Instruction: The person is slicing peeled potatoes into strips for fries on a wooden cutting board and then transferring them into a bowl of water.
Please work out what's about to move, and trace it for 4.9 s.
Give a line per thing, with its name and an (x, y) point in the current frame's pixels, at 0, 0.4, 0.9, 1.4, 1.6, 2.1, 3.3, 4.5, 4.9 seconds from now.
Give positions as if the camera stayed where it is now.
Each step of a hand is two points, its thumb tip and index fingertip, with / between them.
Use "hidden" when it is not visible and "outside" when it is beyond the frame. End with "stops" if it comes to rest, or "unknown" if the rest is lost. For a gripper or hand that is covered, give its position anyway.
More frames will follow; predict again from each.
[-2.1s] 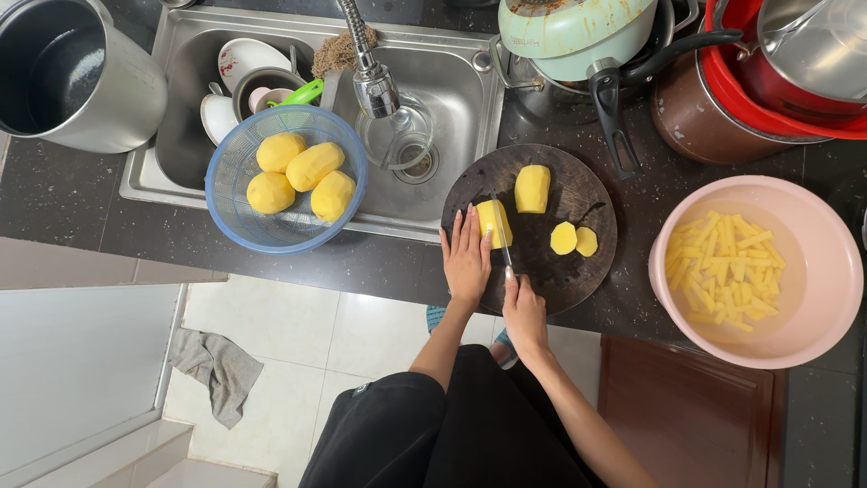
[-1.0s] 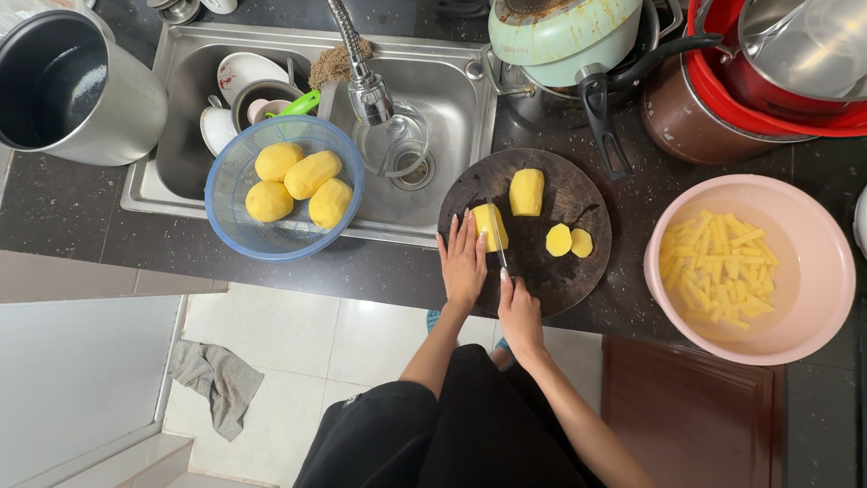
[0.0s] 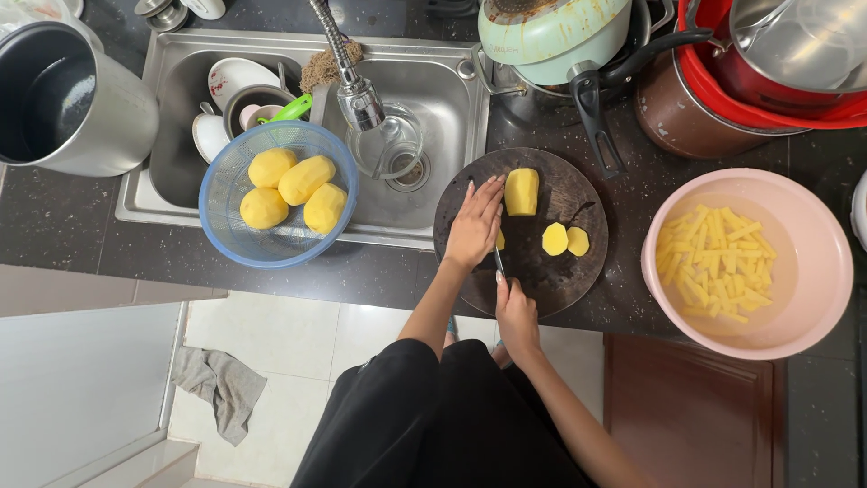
kitchen knife with black handle: (497, 259) (497, 259) (497, 261) (498, 263) (495, 261) (498, 259) (522, 291) (519, 262) (531, 252)
peeled potato half: (497, 236) (496, 234) (496, 235) (497, 238) (497, 239) (498, 241) (476, 232) (467, 226) (479, 238)
left hand: (499, 214)/(504, 189) (498, 211)/(502, 190) (494, 214)/(497, 195) (521, 192)/(505, 173) (520, 191)/(493, 162) (515, 194)/(497, 163) (481, 253)/(483, 221) (427, 216)/(486, 217) (438, 213)/(508, 226)
right hand: (500, 278)/(501, 287) (498, 278)/(503, 290) (495, 279)/(505, 296) (495, 277)/(508, 269) (492, 278)/(503, 281) (495, 276)/(507, 281) (540, 317)/(548, 322) (526, 275)/(535, 282) (540, 274)/(548, 283)

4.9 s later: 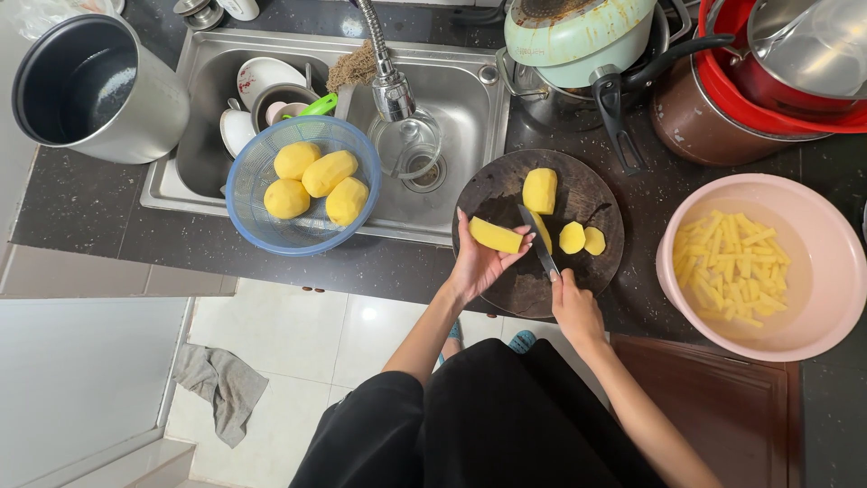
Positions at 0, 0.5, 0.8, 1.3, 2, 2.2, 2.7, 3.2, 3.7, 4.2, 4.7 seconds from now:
kitchen knife with black handle: (545, 255) (545, 253) (548, 253) (545, 257) (518, 257) (506, 256) (503, 249) (505, 249) (506, 251) (504, 251) (503, 243)
peeled potato half: (496, 236) (492, 236) (511, 246) (489, 230) (500, 239) (496, 235) stops
left hand: (456, 210)/(524, 227) (515, 245)/(499, 230) (534, 261)/(527, 238) (495, 225)/(481, 239) (492, 233)/(482, 242) stops
right hand: (554, 276)/(561, 286) (554, 278)/(550, 291) (557, 279)/(551, 295) (551, 280)/(544, 295) (519, 279)/(522, 291) (509, 279)/(499, 308) (507, 276)/(498, 294) (510, 275)/(502, 294) (509, 275)/(501, 304) (508, 277)/(505, 312) (506, 264)/(503, 294)

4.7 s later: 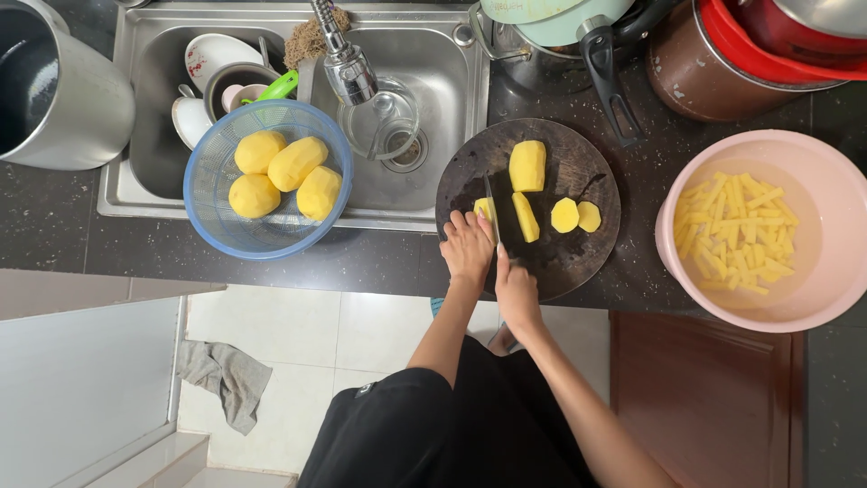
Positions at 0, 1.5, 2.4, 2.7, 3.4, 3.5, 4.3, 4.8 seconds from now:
kitchen knife with black handle: (494, 228) (511, 251) (531, 254) (542, 243) (568, 239) (561, 236) (515, 247) (498, 246)
peeled potato half: (484, 214) (482, 223) (484, 232) (484, 232) (484, 232) (484, 232) (485, 225) (482, 234)
flat potato slice: hidden (499, 214) (505, 216) (480, 183) (495, 180) stops
left hand: (482, 215)/(472, 227) (480, 216)/(471, 226) (494, 184)/(492, 188) (460, 155)/(469, 163) (492, 150)/(493, 154) (492, 152)/(485, 150) (496, 218)/(484, 203) (463, 223)/(459, 211)
right hand: (500, 250)/(499, 280) (521, 265)/(518, 307) (526, 276)/(555, 293) (545, 272)/(576, 281) (569, 268)/(577, 288) (568, 273)/(558, 292) (520, 281)/(511, 312) (506, 276)/(502, 302)

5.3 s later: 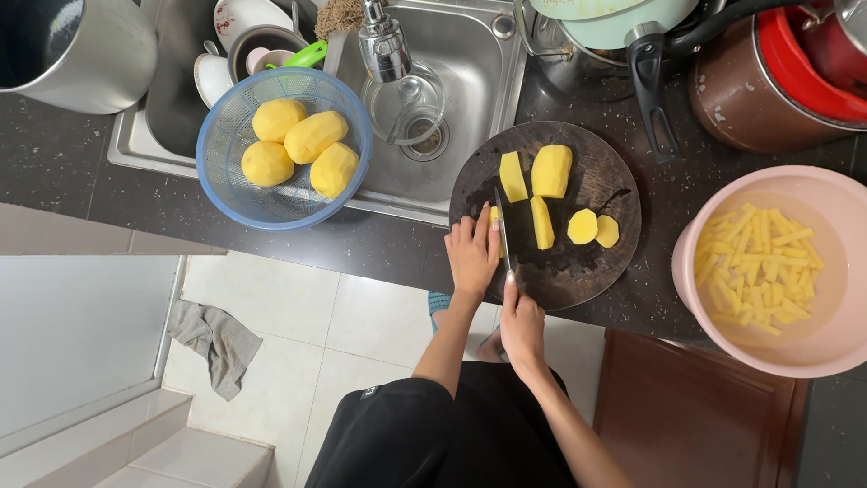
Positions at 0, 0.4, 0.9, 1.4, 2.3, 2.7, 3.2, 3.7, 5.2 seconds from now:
kitchen knife with black handle: (504, 245) (504, 244) (502, 234) (503, 246) (507, 262) (519, 280) (530, 268) (550, 258) (498, 251)
peeled potato half: (494, 226) (494, 220) (495, 221) (494, 222) (495, 225) (491, 226) (492, 244) (492, 244) (486, 227)
thin potato slice: hidden hidden hidden hidden (503, 232) (510, 254) (507, 222) (497, 180) (512, 179)
left hand: (494, 227)/(486, 203) (495, 228)/(489, 216) (497, 236)/(492, 230) (497, 236)/(491, 226) (497, 233)/(491, 222) (492, 225)/(488, 219) (509, 200)/(506, 200) (487, 151)/(496, 163) (489, 232)/(478, 220)
right hand: (509, 279)/(501, 304) (510, 277)/(503, 310) (507, 262)/(504, 300) (507, 273)/(507, 307) (511, 288)/(514, 325) (532, 310)/(539, 341) (525, 291)/(555, 307) (553, 290)/(585, 303) (505, 278)/(499, 310)

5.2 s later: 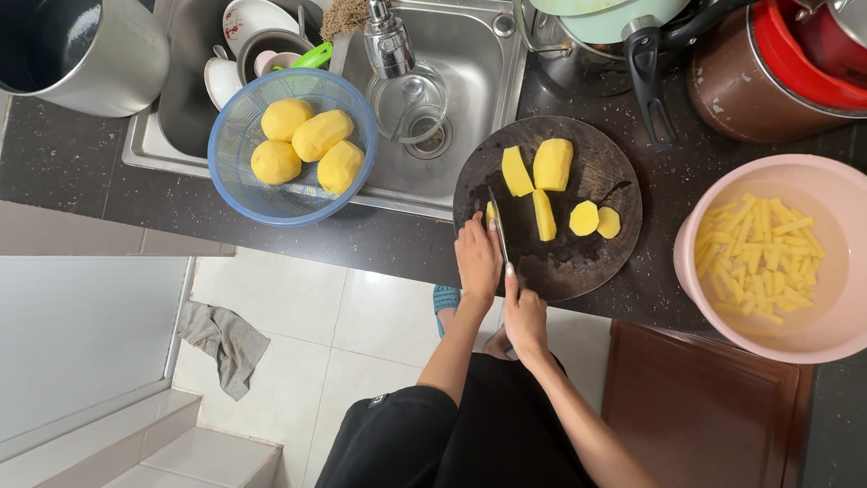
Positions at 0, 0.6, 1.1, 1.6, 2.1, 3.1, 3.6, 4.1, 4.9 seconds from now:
kitchen knife with black handle: (503, 244) (502, 243) (502, 244) (500, 242) (500, 242) (504, 253) (505, 249) (506, 247) (521, 237)
peeled potato half: (490, 220) (489, 218) (491, 226) (492, 223) (493, 224) hidden hidden (496, 237) (507, 220)
left hand: (493, 225)/(483, 213) (493, 225)/(483, 216) (489, 224)/(484, 226) (487, 230)/(486, 231) (487, 228)/(485, 233) (514, 185)/(506, 160) (514, 185)/(505, 158) (464, 191)/(459, 179) (514, 209)/(512, 212)
right hand: (510, 270)/(504, 303) (510, 270)/(507, 310) (508, 271)/(509, 312) (507, 272)/(507, 313) (504, 272)/(507, 312) (505, 266)/(507, 305) (504, 263)/(503, 302) (511, 271)/(513, 306) (534, 256)/(529, 298)

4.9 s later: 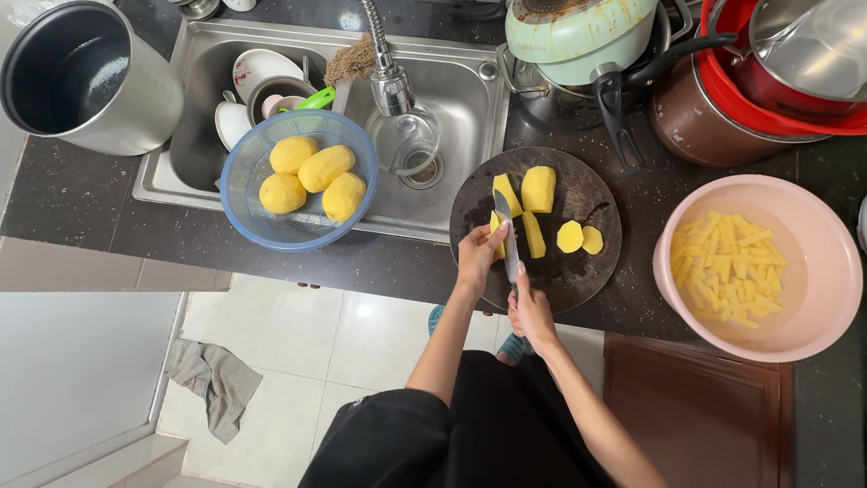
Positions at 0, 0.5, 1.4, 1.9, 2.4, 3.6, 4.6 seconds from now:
kitchen knife with black handle: (511, 249) (548, 254) (586, 244) (594, 251) (585, 257) (576, 266) (539, 266)
peeled potato half: (497, 235) (483, 229) (492, 191) (493, 203) (486, 197) stops
thick potato slab: (534, 235) (534, 235) (534, 235) (534, 235) (533, 237) (497, 259) (516, 255)
rounded potato slice: (501, 235) (505, 223) (503, 198) stops
left hand: (503, 225)/(502, 228) (493, 221)/(498, 221) (504, 191)/(490, 193) (494, 207)/(485, 208) (537, 225)/(512, 236) (490, 240)/(476, 228) (508, 243)/(496, 241)
right hand: (523, 267)/(520, 306) (564, 256)/(550, 299) (559, 254)/(542, 263) (571, 257)/(550, 269) (573, 271)/(562, 301) (566, 285)/(556, 314) (542, 293)/(526, 324)

